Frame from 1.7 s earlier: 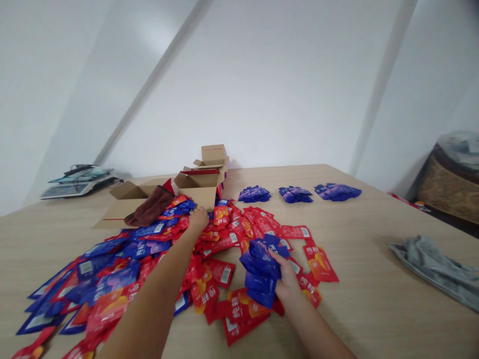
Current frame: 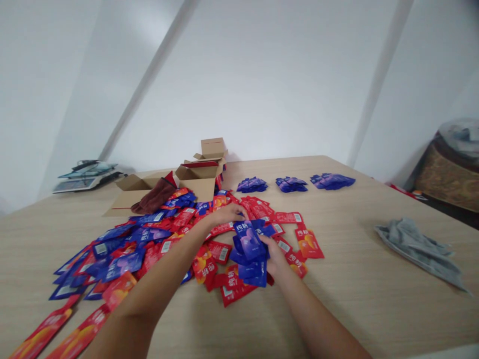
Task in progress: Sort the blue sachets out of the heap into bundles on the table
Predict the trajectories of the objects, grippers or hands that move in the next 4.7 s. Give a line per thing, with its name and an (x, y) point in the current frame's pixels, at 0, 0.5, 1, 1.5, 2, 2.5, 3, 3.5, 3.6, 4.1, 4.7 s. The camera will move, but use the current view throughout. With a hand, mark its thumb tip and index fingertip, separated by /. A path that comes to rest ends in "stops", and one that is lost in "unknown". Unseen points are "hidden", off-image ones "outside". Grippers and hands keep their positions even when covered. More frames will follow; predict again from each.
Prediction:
bundle of blue sachets: (251, 253) (263, 243) (322, 243) (279, 240) (296, 249) (302, 247) (296, 252) (294, 253) (292, 250) (287, 241) (292, 247)
bunch of red sachets: (234, 284) (234, 284) (252, 271) (229, 277) (224, 277) stops
left hand: (245, 220)/(247, 220) (250, 206)/(253, 210) (302, 274)/(299, 252) (257, 243)/(259, 235) (294, 265)/(280, 233) (299, 262)/(286, 233) (295, 262)/(283, 237) (300, 269)/(281, 233) (300, 265)/(277, 229) (290, 249)/(269, 228) (292, 264)/(281, 236)
right hand: (257, 235)/(255, 233) (270, 226)/(264, 225) (319, 230)/(314, 231) (281, 229)/(281, 221) (296, 261)/(304, 236) (298, 258)/(307, 239) (298, 272)/(299, 245) (294, 242)/(293, 237) (297, 238)/(295, 233) (288, 263)/(295, 234) (290, 257)/(291, 241)

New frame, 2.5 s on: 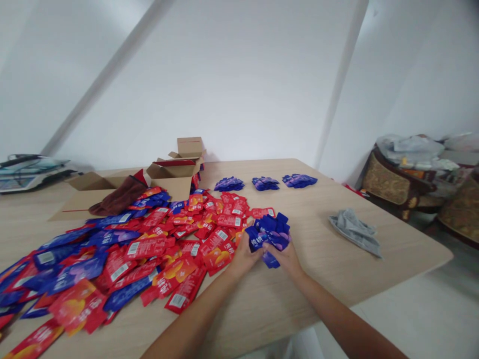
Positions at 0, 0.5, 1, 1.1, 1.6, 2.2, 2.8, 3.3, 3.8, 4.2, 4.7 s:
bundle of blue sachets: (269, 235) (264, 241) (263, 241) (261, 239) (257, 231) (261, 236) (263, 243) (262, 237) (262, 231) (264, 231) (262, 234)
left hand: (266, 248)/(257, 225) (264, 250)/(254, 229) (268, 255)/(253, 225) (267, 251)/(249, 222) (259, 238)/(242, 222) (261, 251)/(253, 228) (262, 240)/(251, 223) (264, 243)/(251, 224) (264, 242)/(255, 224) (268, 236)/(255, 221) (262, 237)/(263, 230)
right hand: (265, 245)/(274, 229) (265, 257)/(267, 235) (263, 231)/(263, 228) (265, 227)/(264, 224) (257, 250)/(265, 225) (259, 245)/(261, 232) (261, 255)/(265, 230) (261, 249)/(260, 230) (262, 234)/(259, 224) (264, 223)/(260, 221) (275, 219)/(270, 217)

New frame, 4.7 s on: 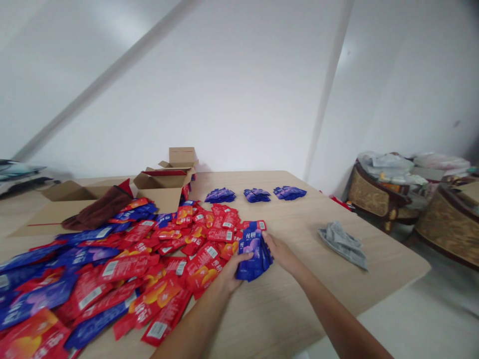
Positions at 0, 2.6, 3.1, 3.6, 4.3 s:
bundle of blue sachets: (253, 251) (280, 238) (282, 235) stops
right hand: (267, 235)/(261, 232) (281, 238)/(276, 233) (282, 235)/(283, 227) (281, 238)/(286, 224) (281, 246)/(287, 223)

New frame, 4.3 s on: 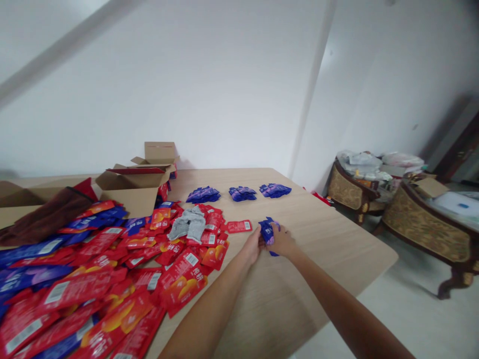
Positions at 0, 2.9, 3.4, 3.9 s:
bundle of blue sachets: (269, 234) hidden (292, 204) (293, 203)
left hand: (261, 225)/(270, 232) (254, 244)/(261, 251) stops

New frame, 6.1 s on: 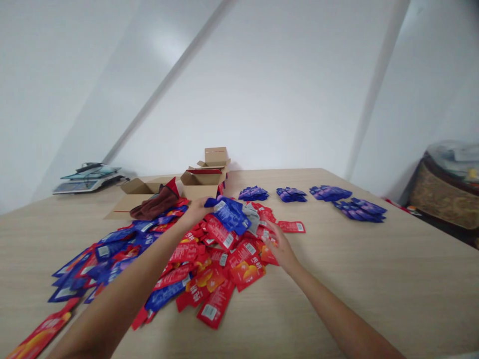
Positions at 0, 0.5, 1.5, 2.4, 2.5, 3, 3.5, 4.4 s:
bundle of blue sachets: (361, 209) (361, 209) (357, 204) (353, 204) stops
small handful of blue sachets: (226, 211) (242, 250) (237, 242) (239, 242) (240, 243) (245, 237) stops
single blue sachet: (235, 219) (261, 253) (246, 229) (247, 229) (249, 230) (275, 221) (327, 244) (366, 195)
red sachet with barcode: (220, 232) (251, 278) (261, 295) stops
left hand: (220, 209)/(219, 207) (245, 238)/(244, 237) (234, 230)/(231, 228) (236, 228)/(232, 228) (238, 228)/(234, 227) (242, 229)/(238, 228) stops
right hand: (265, 237)/(266, 221) (264, 257)/(262, 253) (343, 216)/(335, 212) (314, 212)/(312, 207) (291, 216)/(287, 215) (281, 222)/(279, 221) (319, 216)/(319, 218) (373, 203)/(375, 197)

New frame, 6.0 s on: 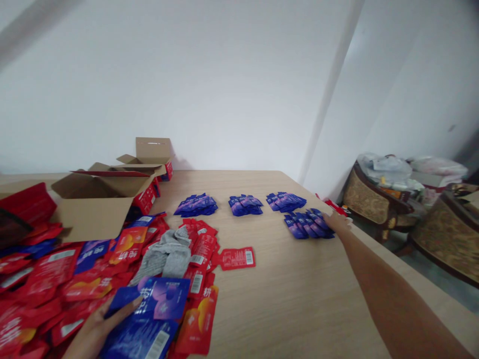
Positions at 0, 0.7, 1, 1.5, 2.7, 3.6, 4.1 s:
bundle of blue sachets: (308, 224) (317, 223) (318, 225) (318, 242) stops
small handful of blue sachets: (147, 317) (147, 324) (148, 325) (115, 353) outside outside outside
left hand: (144, 303)/(141, 294) (145, 303)/(143, 295) (145, 305)/(142, 296) (120, 320)/(117, 312) outside outside outside
right hand: (321, 212)/(330, 211) (287, 225)/(286, 219) (286, 224)/(284, 215) (222, 274)/(229, 256) outside/(151, 328) outside/(163, 327) outside

